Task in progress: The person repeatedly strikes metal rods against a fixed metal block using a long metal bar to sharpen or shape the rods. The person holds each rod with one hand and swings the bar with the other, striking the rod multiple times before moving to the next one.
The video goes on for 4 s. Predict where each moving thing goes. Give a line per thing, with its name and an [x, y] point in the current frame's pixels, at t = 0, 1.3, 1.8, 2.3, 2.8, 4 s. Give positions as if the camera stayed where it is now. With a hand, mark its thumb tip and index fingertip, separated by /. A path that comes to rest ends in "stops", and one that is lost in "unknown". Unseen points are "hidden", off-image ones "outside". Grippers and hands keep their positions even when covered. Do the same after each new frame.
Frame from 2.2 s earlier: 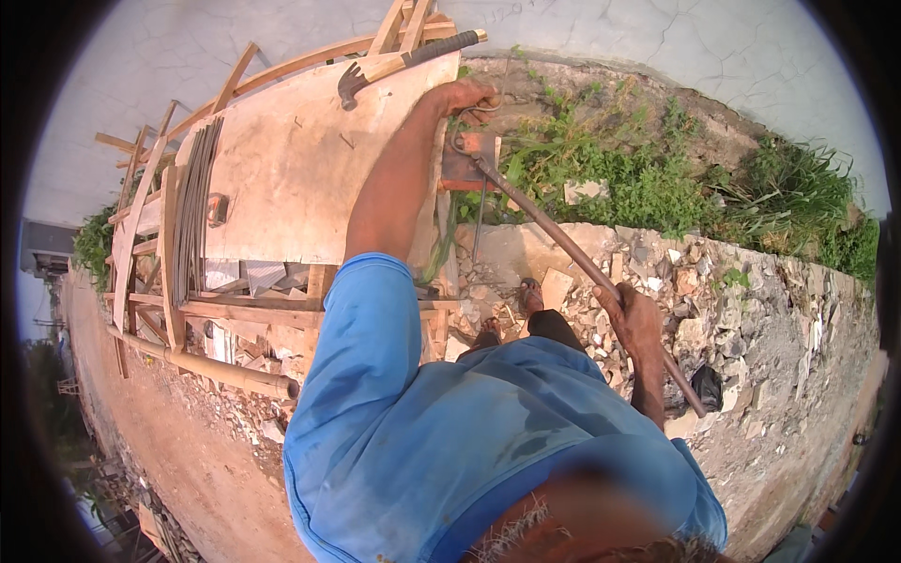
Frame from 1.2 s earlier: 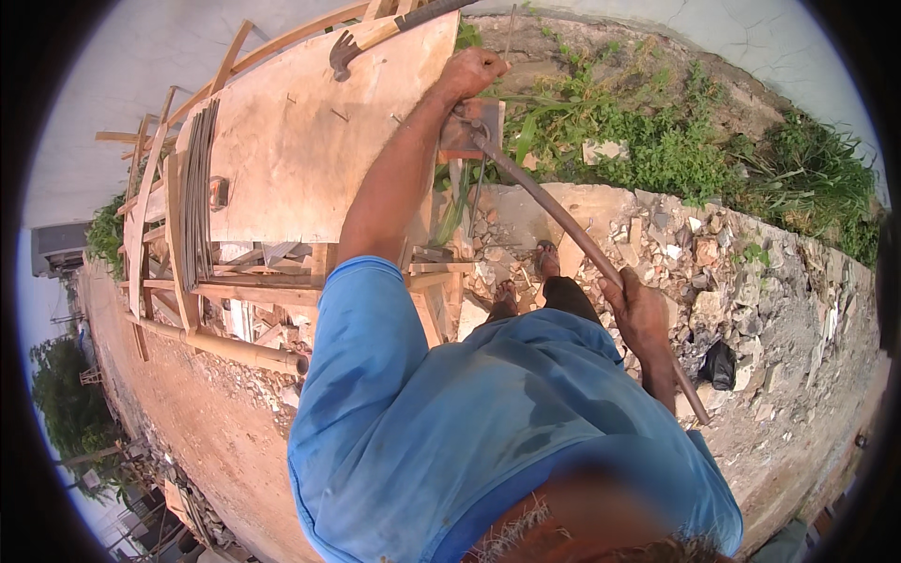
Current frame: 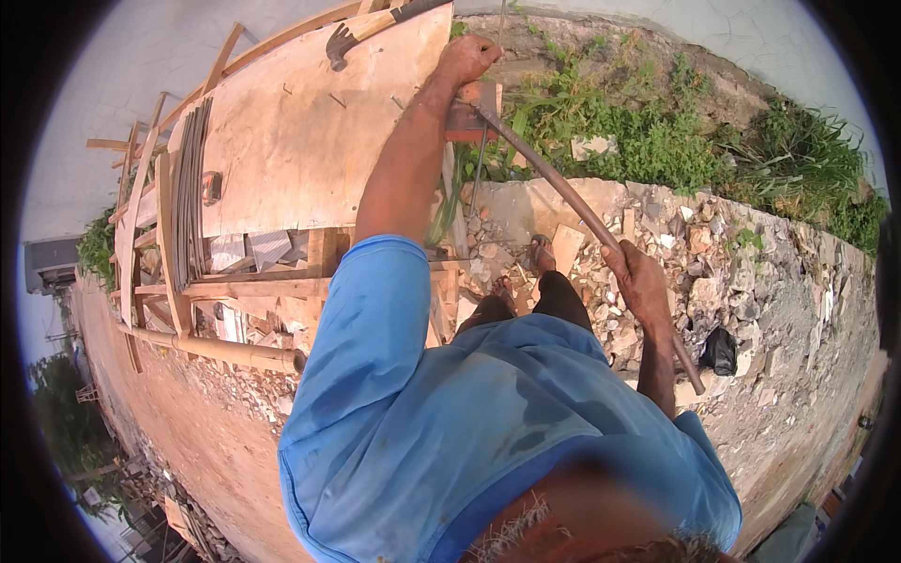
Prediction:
long rusty metal bending bar: [594, 225] [601, 55] [536, 62] [501, 72] [537, 62] [559, 110]
thin steel rod: [487, 110] [485, 50] [502, 115] [485, 122] [502, 111] [483, 102]
left hand: [502, 52]/[494, 53] [482, 51]/[471, 67] [510, 131]/[505, 129] [521, 167]/[499, 155] [536, 136]/[534, 141] [464, 107]/[464, 109]
right hand: [606, 249]/[621, 265] [584, 70]/[583, 78] [499, 30]/[503, 43] [455, 46]/[458, 54] [519, 86]/[520, 86] [553, 129]/[543, 112]

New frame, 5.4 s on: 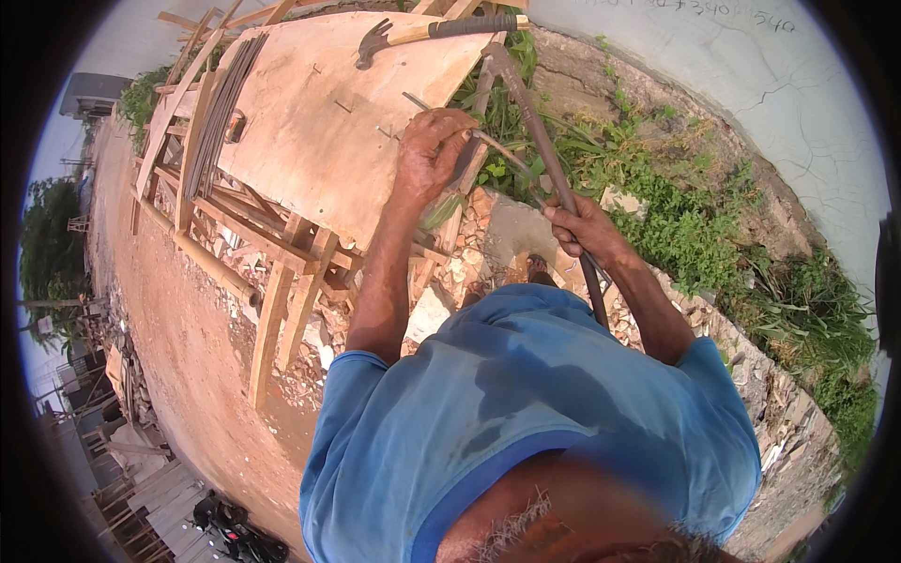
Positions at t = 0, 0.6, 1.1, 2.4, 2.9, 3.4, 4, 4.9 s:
long rusty metal bending bar: [559, 183] [532, 170] [536, 121] [460, 128] [487, 152] [494, 135] [513, 147] [555, 254]
thin steel rod: [481, 137] [488, 168] [444, 196] [494, 160] [497, 181] [500, 180] [504, 178] [554, 296]
left hand: [463, 134]/[465, 118] [496, 162]/[509, 164] [432, 177]/[461, 183] [530, 179]/[533, 196] [516, 202]/[539, 219] [524, 198]/[543, 222] [528, 199]/[549, 221] [561, 317]/[557, 322]
right hand: [550, 212]/[548, 210] [523, 193]/[525, 192] [528, 159]/[533, 155] [454, 151]/[465, 148] [458, 160]/[464, 155] [471, 151]/[487, 154] [480, 149]/[490, 151] [536, 250]/[544, 256]

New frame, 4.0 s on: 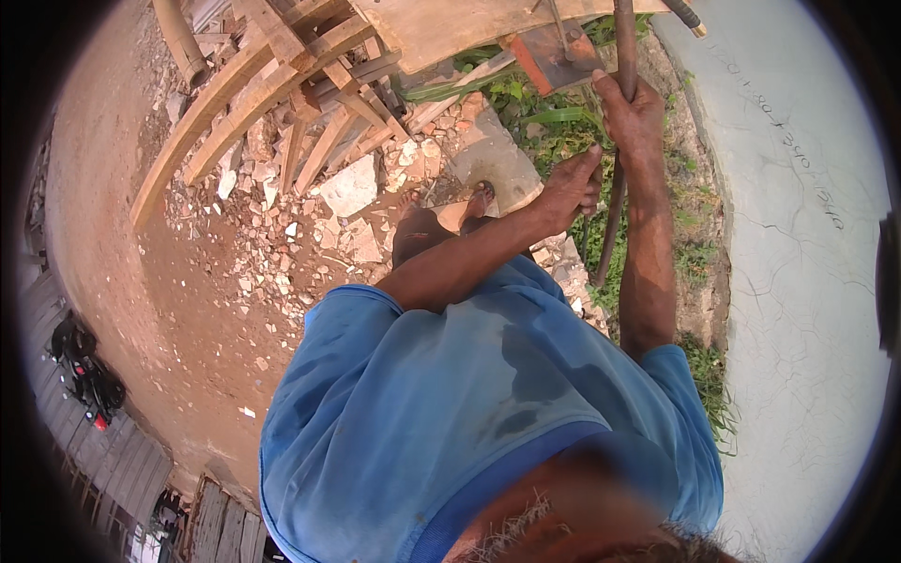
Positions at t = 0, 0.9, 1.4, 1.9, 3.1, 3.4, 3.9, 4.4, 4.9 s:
long rusty metal bending bar: [626, 99] [550, 203] [558, 221] [566, 211] [524, 235] [537, 234] [679, 181] [631, 147] [623, 154]
thin steel rod: [591, 113] [517, 237] [449, 170] hidden hidden hidden hidden hidden hidden
thin steel rod: hidden hidden hidden hidden hidden hidden outside [541, 53] [571, 75]
left hand: [596, 147]/[595, 178] [514, 261]/[507, 263] [463, 177]/[461, 182] [429, 187]/[413, 181] outside outside outside [475, 1]/outside outside
right hand: [597, 74]/[599, 82] [536, 188]/[535, 197] [542, 209]/[545, 218] [549, 215]/[553, 224] [522, 252]/[523, 263] [513, 257]/[511, 267] [657, 166]/[655, 172] [620, 159]/[624, 153] [598, 153]/[596, 155]

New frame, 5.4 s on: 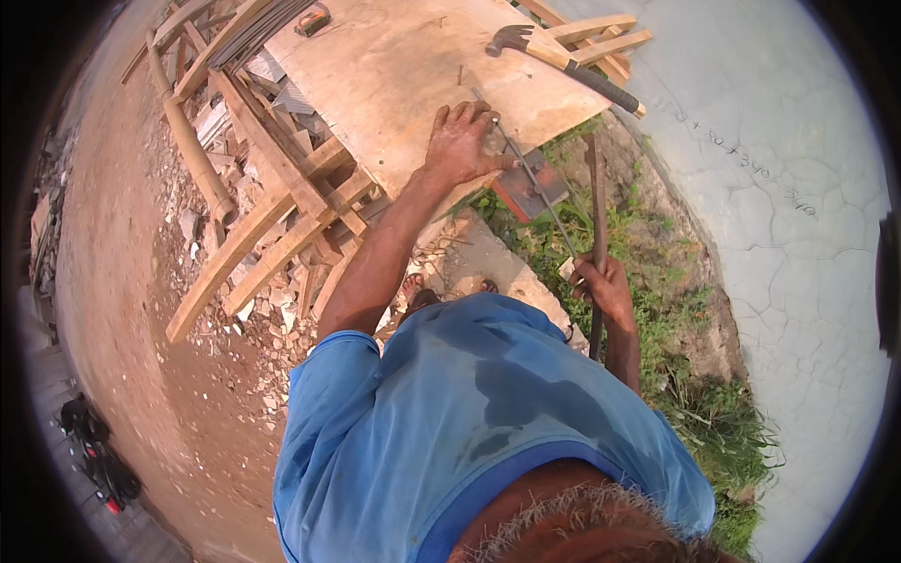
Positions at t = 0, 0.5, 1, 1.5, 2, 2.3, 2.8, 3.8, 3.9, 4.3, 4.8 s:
long rusty metal bending bar: [601, 246] [593, 249] [625, 267] [636, 247] [640, 238] [645, 238] [618, 288] [556, 362] [555, 369] [513, 367] [554, 339]
thin steel rod: [546, 203] [548, 212] [555, 236] [553, 240] [548, 236] [553, 229] [532, 252] [487, 236] [486, 236] [476, 216] [516, 227]
left hand: [513, 162]/[492, 117] [518, 156]/[494, 115] [517, 152]/[493, 112] [515, 153]/[492, 111] [516, 150]/[493, 108] [534, 219]/[522, 217] [514, 319]/[512, 338] [437, 268]/[449, 277] [438, 263]/[448, 273] [421, 228]/[429, 239] [437, 280]/[443, 290]
right hand: [579, 261]/[576, 265] [573, 265]/[571, 267] [604, 282]/[608, 285] [619, 245]/[628, 241] [615, 239]/[631, 235] [616, 238]/[631, 232] [599, 275]/[613, 297] [552, 352]/[559, 369] [551, 349]/[557, 367] [512, 345]/[520, 359] [531, 349]/[542, 355]

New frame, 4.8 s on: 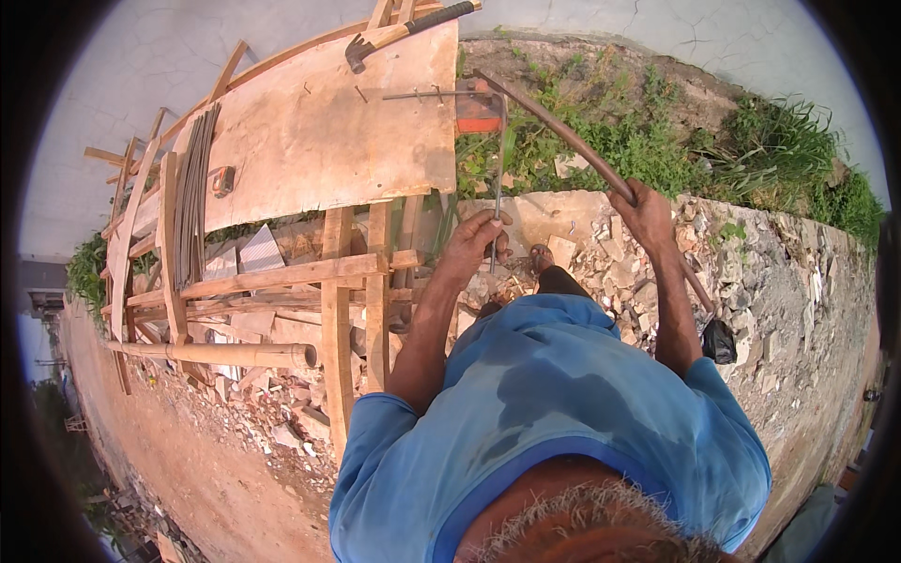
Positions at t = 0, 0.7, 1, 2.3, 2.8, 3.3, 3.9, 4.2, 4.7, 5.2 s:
long rusty metal bending bar: [608, 175] [566, 85] [573, 69] [507, 80] [510, 90] [496, 89] [496, 96] [526, 82] [597, 81] [576, 65]
thin steel rod: [503, 132] [532, 63] [522, 52] [460, 86] [457, 96] [446, 102] stops
left hand: [499, 221]/[510, 225] [447, 76]/[428, 62] [432, 73]/[425, 68] [414, 140]/[408, 134] [419, 138]/[411, 142] [426, 123]/[415, 119] [420, 117]/[413, 113] stops
right hand: [605, 197]/[615, 196] [540, 93]/[534, 94] [551, 89]/[542, 92] [501, 98]/[514, 103] [496, 103]/[509, 108] [492, 110]/[506, 111] [484, 109]/[497, 112] [534, 98]/[536, 101] [602, 87]/[610, 83] [581, 68]/[586, 59]

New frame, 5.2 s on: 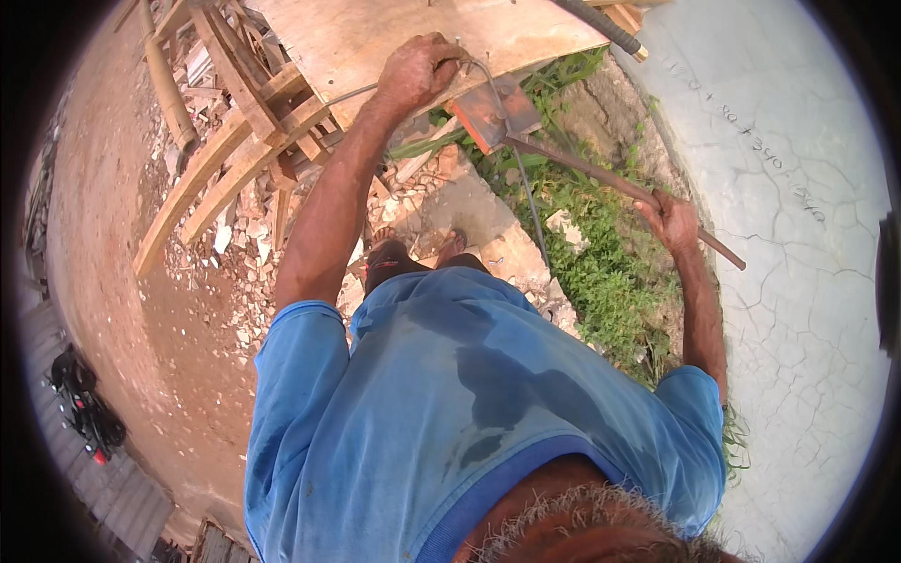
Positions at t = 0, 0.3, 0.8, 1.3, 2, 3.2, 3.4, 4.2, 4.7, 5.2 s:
long rusty metal bending bar: [636, 194] [637, 194] [637, 204] [596, 264] [514, 306] [458, 300] [471, 287] [453, 282] [465, 281] [512, 166]
thin steel rod: [490, 82] [491, 82] [493, 81] [505, 80] [524, 89] [515, 88] [513, 85] [511, 92] [511, 90] [501, 90]
left hand: [457, 62]/[462, 55] [456, 62]/[463, 55] [458, 62]/[465, 53] [466, 61]/[478, 52] [485, 71]/[495, 63] [488, 59]/[508, 61] [486, 46]/[505, 50] [431, 80]/[446, 70] [431, 75]/[442, 64] [426, 97]/[428, 83]
right hand: [634, 202]/[652, 203] [633, 206]/[652, 205] [631, 212]/[651, 214] [584, 270]/[598, 290] [500, 288]/[511, 320] [455, 278]/[454, 308] [465, 283]/[461, 313] [451, 275]/[447, 290] [450, 273]/[462, 290] [483, 159]/[482, 161]

